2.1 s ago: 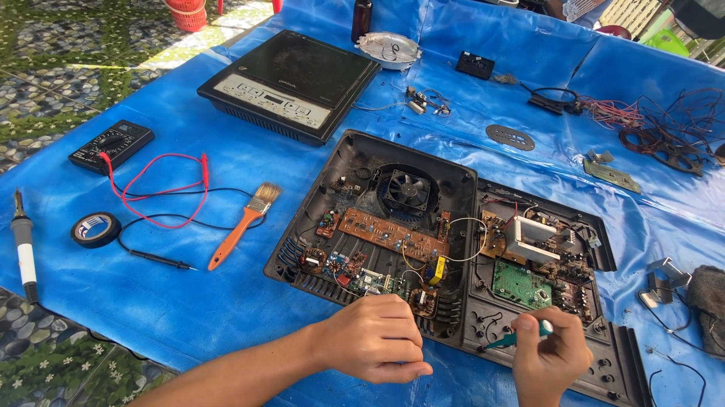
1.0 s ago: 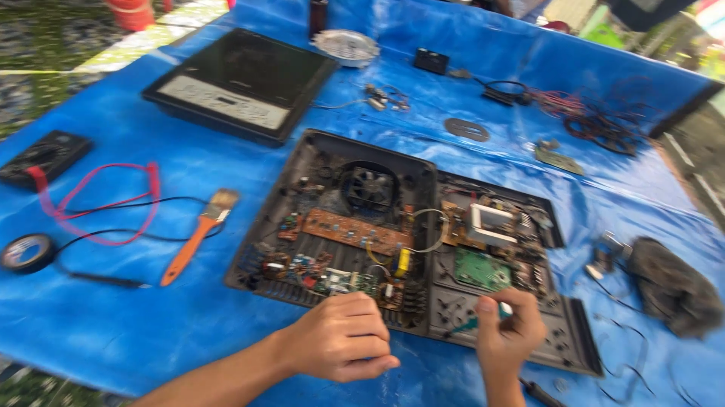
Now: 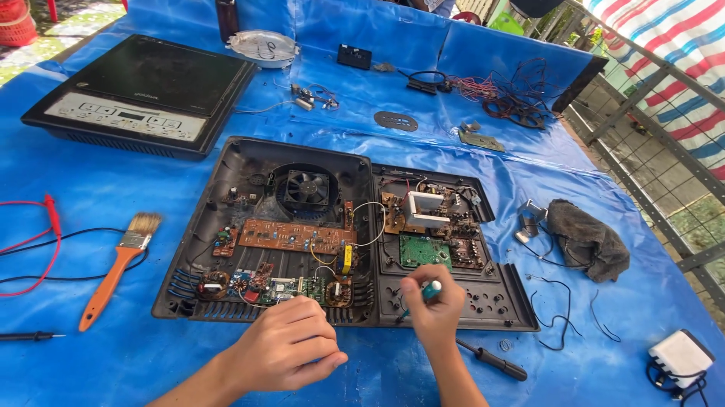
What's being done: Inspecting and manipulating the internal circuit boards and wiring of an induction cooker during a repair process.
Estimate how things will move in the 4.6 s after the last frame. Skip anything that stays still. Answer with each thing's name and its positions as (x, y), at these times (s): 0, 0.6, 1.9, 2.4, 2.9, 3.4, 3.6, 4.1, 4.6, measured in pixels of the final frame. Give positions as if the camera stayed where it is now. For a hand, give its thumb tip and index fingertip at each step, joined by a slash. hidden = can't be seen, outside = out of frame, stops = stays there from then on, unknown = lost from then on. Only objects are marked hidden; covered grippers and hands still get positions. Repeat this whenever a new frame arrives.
right hand: (406, 280)/(409, 285) (407, 279)/(409, 286) (415, 275)/(417, 285) stops

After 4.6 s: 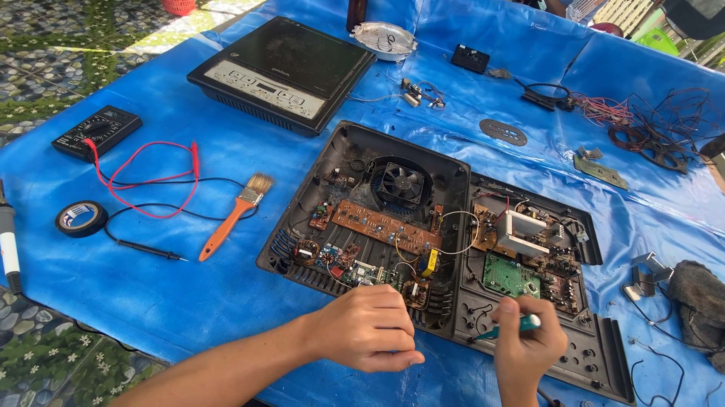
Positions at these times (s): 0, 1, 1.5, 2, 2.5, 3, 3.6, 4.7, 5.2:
teal screwdriver with white cap: (504, 330) (502, 328) (502, 326) (506, 326) (507, 324) (558, 327) (546, 309) (540, 303) (540, 304)
left hand: (423, 359)/(407, 349) (424, 359)/(408, 348) (425, 356)/(408, 346) (434, 350)/(414, 350) (449, 372)/(452, 360) (438, 385)/(455, 339) (443, 394)/(458, 337) stops
right hand: (503, 301)/(501, 310) (529, 316)/(504, 316) (525, 309)/(510, 313) (526, 308)/(508, 308) (507, 308)/(499, 301) (585, 328)/(569, 318) (558, 286)/(558, 298) (550, 279)/(556, 294) (544, 280)/(551, 299)

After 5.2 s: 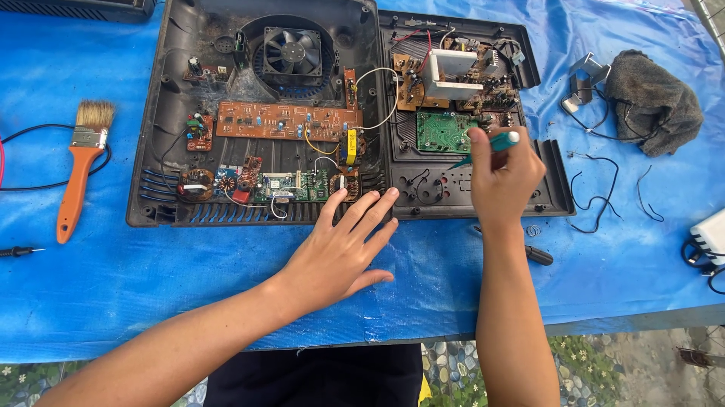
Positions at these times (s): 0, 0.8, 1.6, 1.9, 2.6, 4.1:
teal screwdriver with white cap: (476, 156) (487, 154) (488, 153) (486, 154) (489, 154) (496, 154)
right hand: (477, 127)/(487, 146) (488, 123)/(497, 144) (490, 126)/(495, 147) (490, 124)/(492, 144) (492, 124)/(494, 143) (496, 123)/(499, 146)

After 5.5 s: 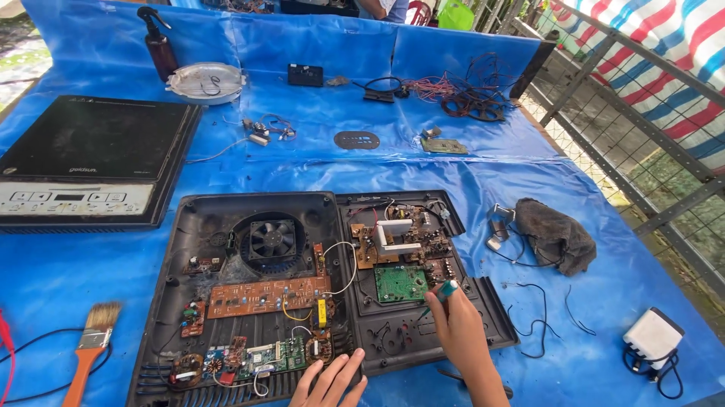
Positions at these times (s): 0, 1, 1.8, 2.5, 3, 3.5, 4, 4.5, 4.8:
left hand: (365, 389)/(368, 369) outside/(364, 376) outside/(365, 379) outside/(365, 379) outside/(365, 379) outside/(365, 378) stops
right hand: (428, 296)/(434, 303) (434, 305)/(437, 300) (433, 306)/(444, 314) (436, 305)/(446, 310) (434, 305)/(452, 317) (437, 304)/(452, 312) stops

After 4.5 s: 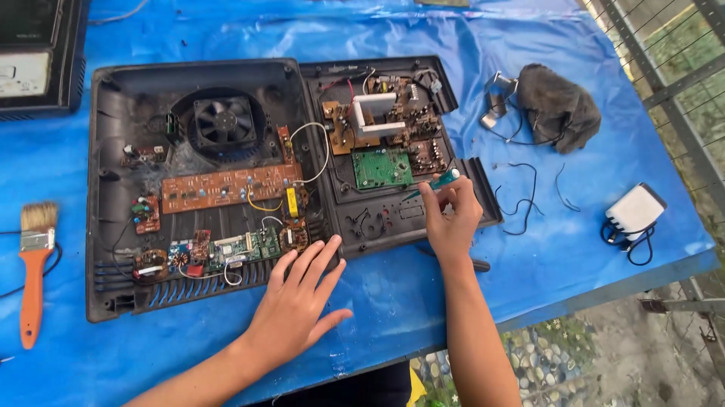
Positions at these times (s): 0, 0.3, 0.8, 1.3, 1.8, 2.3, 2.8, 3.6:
teal screwdriver with white cap: (428, 188) (425, 187) (420, 191) (421, 190) (434, 185) (437, 186) (448, 181) (450, 184)
right hand: (424, 186)/(439, 196) (418, 187)/(436, 196) (411, 189)/(431, 196) (414, 186)/(432, 192) (427, 184)/(446, 196) (426, 185)/(446, 200) (439, 179)/(456, 190) (442, 179)/(460, 192)

